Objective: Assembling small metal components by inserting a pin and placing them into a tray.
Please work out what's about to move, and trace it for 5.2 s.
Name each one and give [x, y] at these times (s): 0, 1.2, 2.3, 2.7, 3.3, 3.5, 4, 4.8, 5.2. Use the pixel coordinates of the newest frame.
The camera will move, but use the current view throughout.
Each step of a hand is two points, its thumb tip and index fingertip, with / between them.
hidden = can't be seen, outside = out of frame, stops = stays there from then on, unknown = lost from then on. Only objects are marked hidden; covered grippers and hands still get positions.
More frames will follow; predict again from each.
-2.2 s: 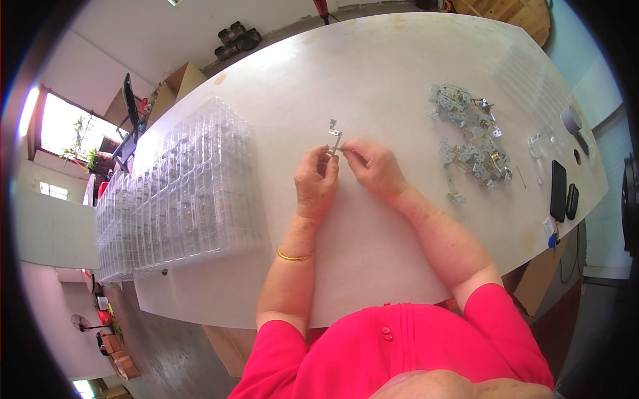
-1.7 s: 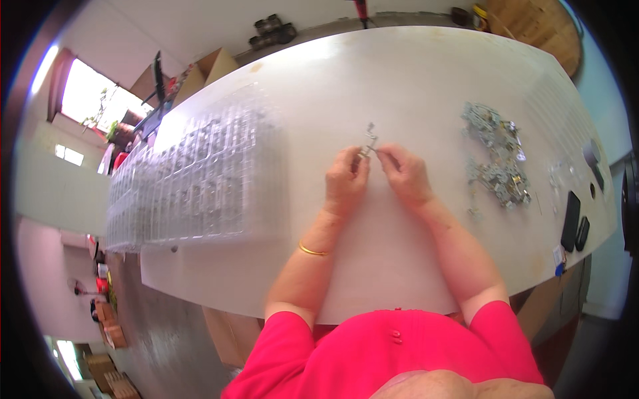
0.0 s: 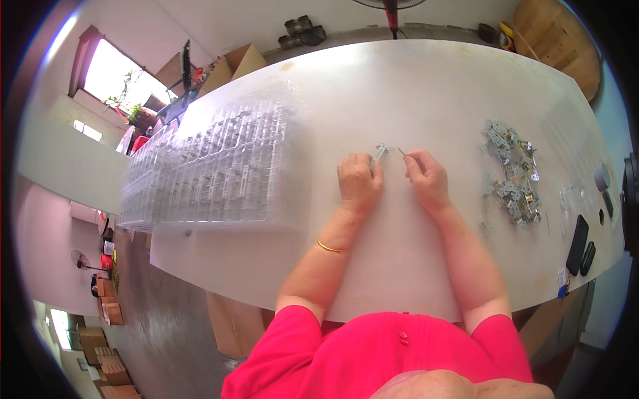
thin metal pin: [401, 152] [405, 143] [387, 157] [375, 163] [395, 148] [401, 144] [418, 140] [397, 153] [396, 152]
small metal bracket: [378, 155] [246, 106] hidden hidden hidden hidden hidden hidden hidden
small metal bracket: [486, 218] [486, 218] [486, 218] [477, 194] [449, 140] [377, 134] [393, 163] [384, 154] [385, 158]
left hand: [376, 162]/[369, 161] [248, 115]/[242, 120] [408, 143]/[410, 131] [474, 224]/[483, 226] [450, 142]/[446, 129] [387, 112]/[380, 114] [392, 167]/[386, 155] [378, 151]/[385, 151] [386, 156]/[390, 155]
right hand: [408, 158]/[407, 161] [411, 150]/[408, 154] [393, 163]/[393, 163] [382, 169]/[384, 166] [368, 172]/[368, 169] [403, 152]/[401, 155] [420, 148]/[419, 151] [404, 161]/[404, 160] [405, 161]/[406, 157]

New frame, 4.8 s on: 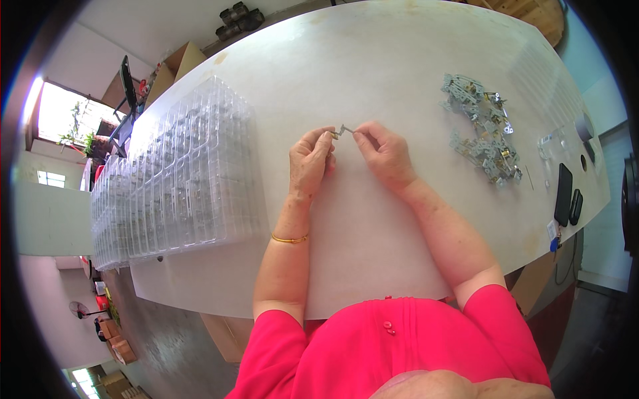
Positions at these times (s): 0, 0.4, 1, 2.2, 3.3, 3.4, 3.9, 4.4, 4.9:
thin metal pin: [349, 131] [348, 130] [356, 127] [350, 129] [371, 115] [373, 112] [362, 118] [362, 114] [341, 135]
small metal bracket: [335, 135] [337, 139] [359, 146] [337, 133] [365, 155] [360, 147] [340, 141] [332, 142] [328, 134]
left hand: [328, 132]/[336, 131] [338, 136]/[343, 133] [353, 145]/[356, 139] [330, 133]/[337, 128] [362, 152]/[357, 152] [352, 144]/[349, 145] [327, 132]/[338, 136] [324, 129]/[337, 126] [324, 138]/[333, 133]
right hand: [359, 137]/[359, 137] [360, 137]/[360, 133] [362, 132]/[362, 130] [358, 133]/[360, 136] [372, 121]/[367, 126] [376, 118]/[370, 122] [364, 124]/[359, 128] [366, 119]/[362, 123] [348, 139]/[348, 143]

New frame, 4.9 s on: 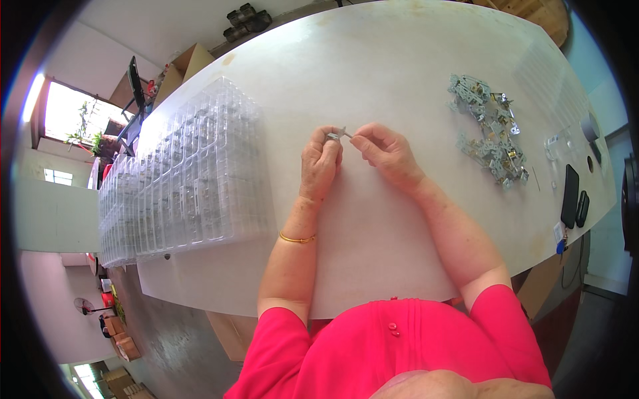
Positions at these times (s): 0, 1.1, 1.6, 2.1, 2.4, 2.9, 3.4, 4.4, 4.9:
thin metal pin: [348, 136] [356, 137] [353, 131] [352, 132] [345, 133] [359, 123] [371, 114] [356, 131] [362, 126]
small metal bracket: [336, 135] [357, 142] [337, 133] [339, 139] [354, 145] [359, 145] [358, 137] [351, 122] [349, 130]
left hand: [332, 139]/[341, 134] [354, 147]/[353, 144] [333, 137]/[344, 141] [336, 140]/[345, 145] [347, 147]/[351, 146] [356, 151]/[352, 152] [353, 150]/[354, 142] [356, 146]/[346, 122] [345, 141]/[347, 135]
right hand: [356, 140]/[356, 144] [362, 139]/[361, 136] [360, 136]/[358, 135] [360, 137]/[357, 135] [364, 137]/[354, 137] [366, 128]/[362, 128] [376, 119]/[372, 121] [368, 136]/[367, 134] [369, 130]/[371, 132]

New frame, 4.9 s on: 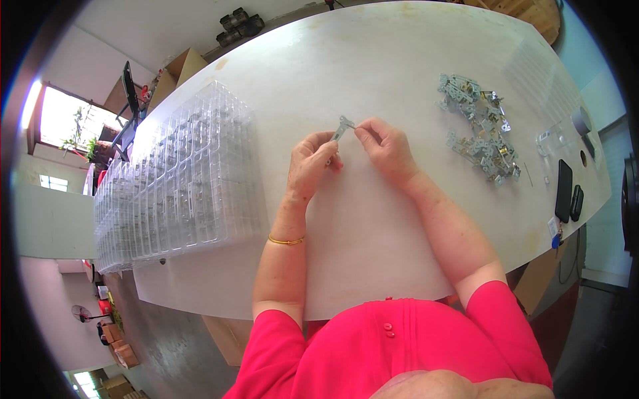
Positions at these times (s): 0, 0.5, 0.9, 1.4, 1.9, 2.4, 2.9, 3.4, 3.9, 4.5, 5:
thin metal pin: [352, 127] [352, 119] [360, 118] [357, 117] [358, 121] [337, 126] [326, 143] [326, 142] [338, 131] [359, 112] [350, 124]
small metal bracket: [339, 132] [330, 139] [337, 140] [200, 175] [208, 178] hidden hidden hidden hidden hidden hidden
small metal bracket: hidden hidden hidden hidden hidden [453, 144] [446, 142] [447, 157] [334, 92] [340, 139] [337, 131]
left hand: [335, 142]/[337, 136] [326, 145]/[318, 147] [332, 148]/[327, 148] [207, 175]/[201, 176] [209, 186]/[202, 186] [232, 169]/[221, 169] [432, 144]/[437, 132] [427, 147]/[431, 146] [318, 111]/[322, 115] [322, 140]/[310, 134] [333, 131]/[335, 136]
right hand: [359, 131]/[361, 133] [361, 125]/[361, 128] [366, 124]/[365, 129] [364, 122]/[364, 128] [364, 125]/[365, 130] [347, 132]/[348, 130] [332, 143]/[338, 144] [335, 144]/[342, 145] [345, 137]/[348, 137] [365, 120]/[364, 125] [359, 130]/[360, 131]

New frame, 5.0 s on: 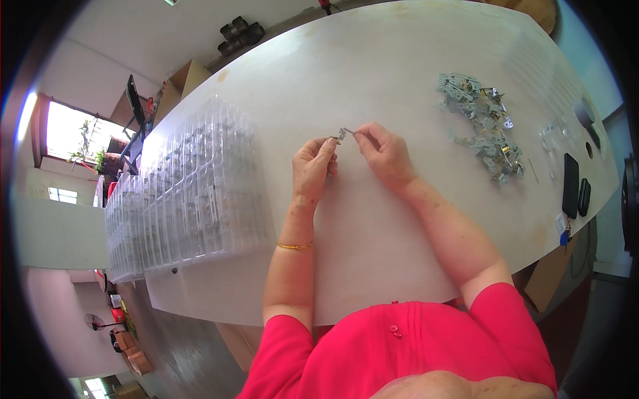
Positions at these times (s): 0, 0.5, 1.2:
small metal bracket: [337, 139] [335, 139] [357, 150]
left hand: [333, 139]/[336, 143] [332, 140]/[333, 143] [357, 151]/[353, 147]

